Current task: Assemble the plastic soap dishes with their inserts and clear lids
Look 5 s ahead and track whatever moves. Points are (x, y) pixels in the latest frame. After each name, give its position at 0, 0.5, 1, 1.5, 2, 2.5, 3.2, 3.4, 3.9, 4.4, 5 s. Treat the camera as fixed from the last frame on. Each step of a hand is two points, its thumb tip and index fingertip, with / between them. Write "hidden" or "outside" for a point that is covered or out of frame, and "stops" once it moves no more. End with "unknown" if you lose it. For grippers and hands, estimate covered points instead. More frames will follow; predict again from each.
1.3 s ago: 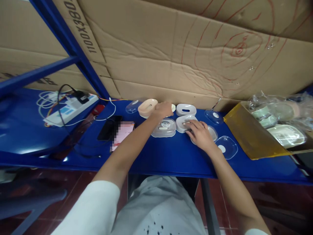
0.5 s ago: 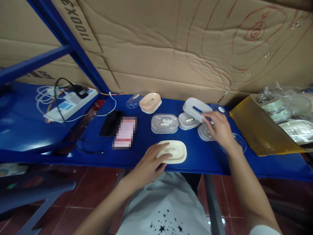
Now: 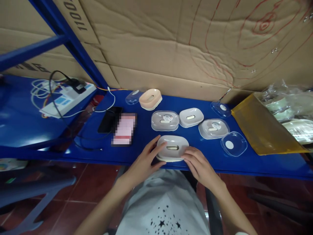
cream soap dish base: (172, 159) (171, 150) (175, 153) (173, 152) (171, 152) (189, 135) (192, 127) stops
grey slotted soap dish insert: (172, 147) (172, 149) (176, 152) (175, 152) (172, 153) (190, 135) (192, 128) stops
clear lid with sticker: (234, 144) (234, 142) (207, 151) (175, 149) (172, 149) (191, 132) (193, 125) stops
cream soap dish base: (153, 107) (153, 107) (153, 107) (153, 107) (153, 107) (153, 107) (158, 104) (162, 106) (171, 151) (170, 154) (173, 151)
peach slotted soap dish insert: (150, 99) (150, 99) (150, 99) (150, 99) (150, 99) (150, 99) (154, 98) (156, 102) (165, 143) (160, 123) (160, 123)
grey slotted soap dish insert: (165, 121) (165, 121) (165, 121) (165, 121) (165, 121) (165, 122) (178, 107) stops
clear lid with sticker: (165, 119) (165, 119) (165, 119) (165, 119) (165, 119) (165, 119) (179, 105) stops
cream soap dish base: (165, 122) (165, 122) (165, 122) (165, 122) (165, 122) (165, 122) (178, 108) stops
left hand: (163, 161)/(166, 143) (162, 161)/(166, 150) (167, 165)/(167, 146) (166, 165)/(167, 149) (167, 167)/(165, 154) (154, 124)/(156, 116) (154, 107)/(154, 99) (154, 111)/(153, 106) (159, 157)/(159, 148) (157, 135)/(161, 127) (167, 163)/(171, 152)
right hand: (187, 161)/(180, 156) (207, 152)/(208, 141) (223, 166)/(219, 163) (193, 151)/(189, 142) (179, 164)/(176, 148) (197, 149)/(193, 141) (189, 152)/(187, 142) (189, 152)/(187, 142) (184, 160)/(181, 147) (180, 164)/(176, 156) (223, 112)/(222, 108)

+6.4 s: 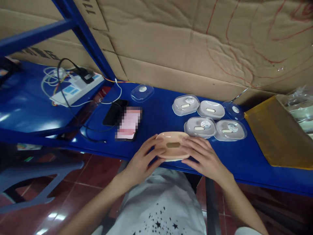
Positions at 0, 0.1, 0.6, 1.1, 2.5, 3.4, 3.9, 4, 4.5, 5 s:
cream soap dish base: (173, 159) (174, 158) (174, 145) (174, 145) hidden (160, 105) stops
peach slotted soap dish insert: (173, 145) (174, 145) (174, 145) (175, 146) (166, 110) (160, 104) stops
clear lid with sticker: (142, 93) (142, 93) (142, 93) (160, 108) (167, 106) (160, 102) stops
cream soap dish base: (211, 110) (211, 110) (211, 110) (211, 110) (212, 111) (174, 130) (169, 148) (166, 147) (169, 161) (171, 148)
grey slotted soap dish insert: (211, 110) (211, 110) (211, 110) (211, 110) (210, 110) (180, 119) (201, 114) (195, 143) (195, 132) (196, 132)
left hand: (162, 157)/(167, 150) (164, 159)/(168, 153) (155, 116)/(153, 106) (158, 116)/(157, 107) (170, 123)/(172, 108) (186, 133)/(167, 106) (161, 156)/(158, 138) (157, 164)/(161, 153) (161, 171)/(162, 169) (165, 158)/(168, 153)
right hand: (184, 159)/(178, 148) (184, 161)/(178, 151) (185, 159)/(177, 151) (184, 158)/(188, 142) (216, 117)/(212, 113) (189, 131)/(189, 128) (204, 128)/(200, 124) (200, 157)/(193, 154) (204, 148)/(195, 137) (228, 101)/(234, 100)

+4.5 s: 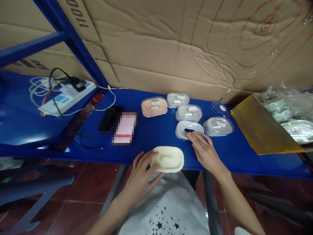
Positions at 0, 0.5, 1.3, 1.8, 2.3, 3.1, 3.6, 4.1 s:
cream soap dish base: (167, 159) (168, 147) (169, 154) (177, 157) (173, 150) (172, 149) (173, 146) (172, 148)
grey slotted soap dish insert: (189, 131) (189, 130) (189, 130) (188, 130) (174, 150) (173, 149) (174, 145) (172, 148)
clear lid with sticker: (221, 109) (218, 107) (208, 149) (204, 145) (200, 140) stops
left hand: (160, 170)/(160, 168) (163, 158)/(165, 152) (162, 168)/(165, 153) (167, 167)/(170, 154) (164, 164)/(165, 147) (163, 163)/(165, 157) (165, 159)/(166, 153) (163, 159)/(166, 158)
right hand: (198, 144)/(189, 135) (215, 101)/(220, 99) (198, 160)/(194, 151) (197, 150)/(193, 137) (186, 166)/(177, 160) (183, 160)/(178, 153) (189, 158)/(185, 144) (188, 160)/(179, 156)

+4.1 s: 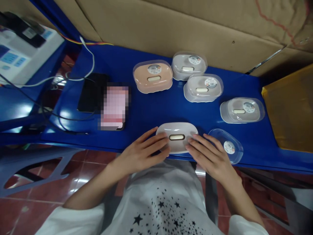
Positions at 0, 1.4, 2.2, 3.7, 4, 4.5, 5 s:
cream soap dish base: (177, 137) (174, 135) hidden (180, 131) stops
grey slotted soap dish insert: (177, 138) (174, 133) (174, 138) (165, 98) stops
clear lid with sticker: (227, 145) (208, 127) (175, 136) (166, 94) (166, 94) (166, 94) (170, 93)
cream soap dish base: (239, 112) (239, 112) (239, 112) (193, 147) (191, 143) (190, 141) (215, 153)
grey slotted soap dish insert: (241, 112) (241, 112) (241, 112) (194, 149) (193, 145) (212, 128) (287, 121)
clear lid with sticker: (245, 109) (245, 109) (245, 109) (201, 133) (223, 111) (250, 139) (250, 139)
left hand: (164, 151)/(169, 151) (164, 147)/(172, 144) (164, 151)/(171, 137) (184, 160)/(191, 143) (177, 153)/(182, 144) (178, 147)/(185, 135) (177, 114)/(182, 96)
right hand: (195, 152)/(185, 148) (212, 142)/(216, 127) (185, 154)/(179, 140) (206, 147)/(204, 137) (216, 136)/(215, 123) (215, 144)/(214, 135) (227, 110)/(230, 91)

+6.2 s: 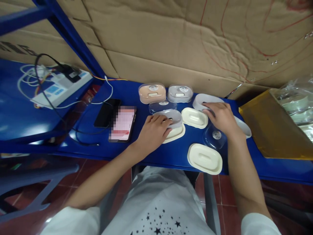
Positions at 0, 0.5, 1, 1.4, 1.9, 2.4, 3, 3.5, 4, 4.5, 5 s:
grey slotted soap dish insert: (205, 102) (224, 101) stops
peach slotted soap dish insert: (152, 94) (152, 94) (152, 94) (165, 93) (168, 86) (158, 96) stops
clear lid with sticker: (152, 91) (158, 90) (155, 91) (141, 88) stops
cream soap dish base: (175, 134) (175, 134) (175, 134) (175, 134) (175, 134) (175, 134) (175, 134) (165, 135) (164, 131) (163, 131) (155, 129)
grey slotted soap dish insert: (170, 118) (168, 121) (168, 121) (168, 121) (168, 121) (174, 121) (186, 112) (182, 113) (188, 117) (203, 137) (209, 129)
cream soap dish base: (205, 159) (205, 159) (205, 159) (205, 159) (205, 159) (205, 159) (208, 142) (208, 136) (211, 150) (211, 150) (209, 145)
grey slotted soap dish insert: (180, 95) (180, 95) (180, 95) (179, 97) (185, 90) (192, 96) stops
clear lid with sticker: (181, 91) (178, 92) (185, 95) (195, 96) (197, 98) (198, 100) (201, 98) stops
left hand: (170, 129)/(172, 125) (158, 98)/(159, 85) (154, 94)/(156, 89) (162, 99)/(161, 99) (163, 89)/(167, 87) (172, 127)/(177, 116) (185, 124)/(190, 110) (157, 147)/(159, 142) (167, 143)/(170, 132) (165, 151)/(170, 139) (170, 159)/(178, 150)
right hand: (204, 111)/(201, 106) (181, 99)/(178, 87) (188, 98)/(183, 95) (179, 103)/(177, 102) (190, 92)/(187, 90) (202, 106)/(195, 100) (210, 143)/(209, 132) (210, 156)/(201, 144) (194, 126)/(189, 122) (205, 153)/(200, 144) (205, 163)/(199, 152)

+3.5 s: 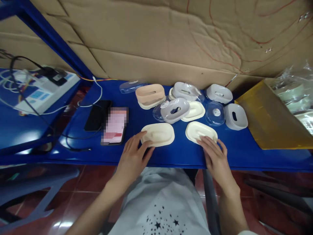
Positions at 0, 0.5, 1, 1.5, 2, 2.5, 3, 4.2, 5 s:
cream soap dish base: (158, 134) (157, 131) (156, 130) (147, 130) stops
grey slotted soap dish insert: (175, 110) (182, 114) (198, 134) (204, 124) (197, 127) (176, 146) (176, 148) (173, 150) (171, 150)
clear lid with sticker: (163, 110) (163, 110) (163, 110) (163, 110) (163, 110) (163, 110) (163, 110) (164, 112) (174, 144)
cream soap dish base: (201, 133) (201, 148) (201, 148) (201, 142) (178, 148) (173, 146) (171, 148) (168, 153) (165, 152)
left hand: (152, 147)/(154, 142) (162, 142)/(164, 130) (160, 151)/(165, 138) (166, 159)/(173, 149) (168, 161)/(177, 156) (167, 160)/(170, 151) (167, 161)/(169, 154) (167, 163)/(167, 159) (168, 166)/(170, 151)
right hand: (206, 152)/(197, 140) (188, 123)/(183, 119) (201, 149)/(195, 141) (202, 159)/(194, 149) (203, 141)/(199, 133) (188, 161)/(179, 156) (188, 164)/(179, 158) (176, 119)/(168, 104) (190, 154)/(188, 134)

